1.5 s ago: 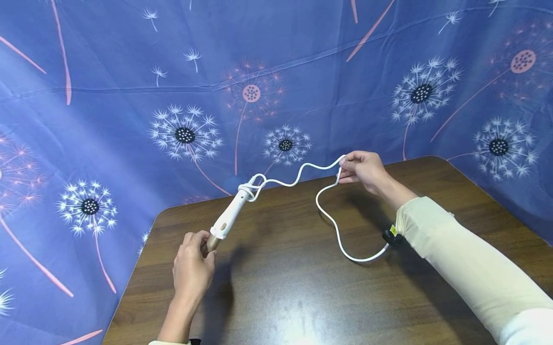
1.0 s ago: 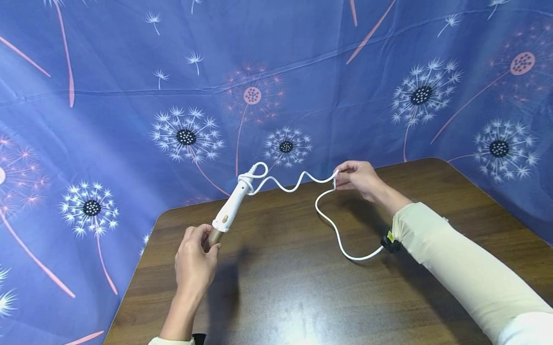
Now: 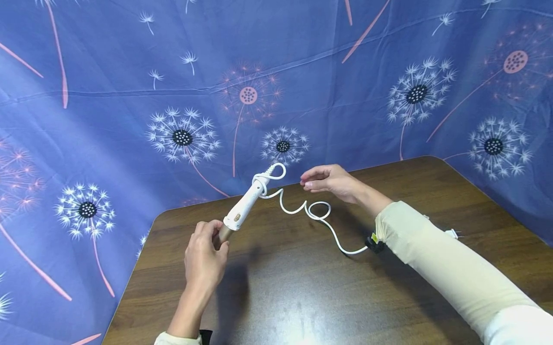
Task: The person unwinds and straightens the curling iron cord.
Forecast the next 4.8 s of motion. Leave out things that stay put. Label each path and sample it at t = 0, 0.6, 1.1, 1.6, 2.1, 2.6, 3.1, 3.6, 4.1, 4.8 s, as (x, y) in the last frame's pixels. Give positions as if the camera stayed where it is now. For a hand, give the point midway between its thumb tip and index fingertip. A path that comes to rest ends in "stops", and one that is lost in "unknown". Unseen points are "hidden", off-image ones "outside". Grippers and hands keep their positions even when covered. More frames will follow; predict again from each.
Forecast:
white curling iron with cord: (239, 212) (244, 210) (252, 218) (255, 227) (237, 215) (226, 213) (233, 226) (218, 238) (202, 239) (172, 240)
left hand: (228, 238) (233, 236) (240, 242) (238, 249) (225, 243) (217, 243) (218, 254) (201, 264) (186, 266) (161, 269)
right hand: (309, 183) (288, 194) (292, 190) (304, 171) (311, 172) (303, 182) (297, 168) (299, 157) (300, 158) (296, 171)

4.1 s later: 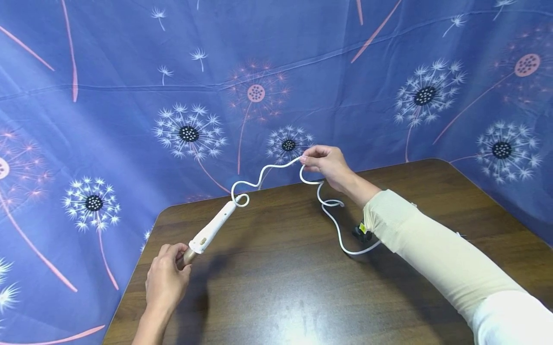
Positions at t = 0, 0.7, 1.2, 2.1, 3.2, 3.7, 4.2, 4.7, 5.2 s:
white curling iron with cord: (206, 235) (178, 235) (156, 241) (154, 240) (148, 258) (148, 265) (148, 270) (150, 270) (158, 271)
left hand: (190, 261) (165, 264) (147, 270) (146, 271) (139, 289) (136, 296) (136, 301) (139, 300) (146, 297)
right hand: (306, 157) (302, 170) (298, 181) (296, 190) (346, 190) (350, 195) (352, 197) (352, 201) (350, 205)

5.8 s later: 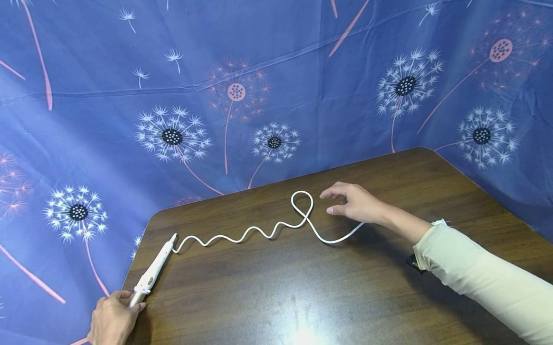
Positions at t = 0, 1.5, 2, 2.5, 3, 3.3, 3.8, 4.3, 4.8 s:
white curling iron with cord: (150, 276) (149, 273) (147, 271) (143, 273) (141, 273) (142, 273) (136, 273) (132, 276) (131, 276)
left hand: (139, 303) (139, 290) (136, 291) (134, 291) (132, 292) (132, 292) (130, 291) (122, 295) (120, 295)
right hand: (330, 206) (333, 238) (363, 225) unknown

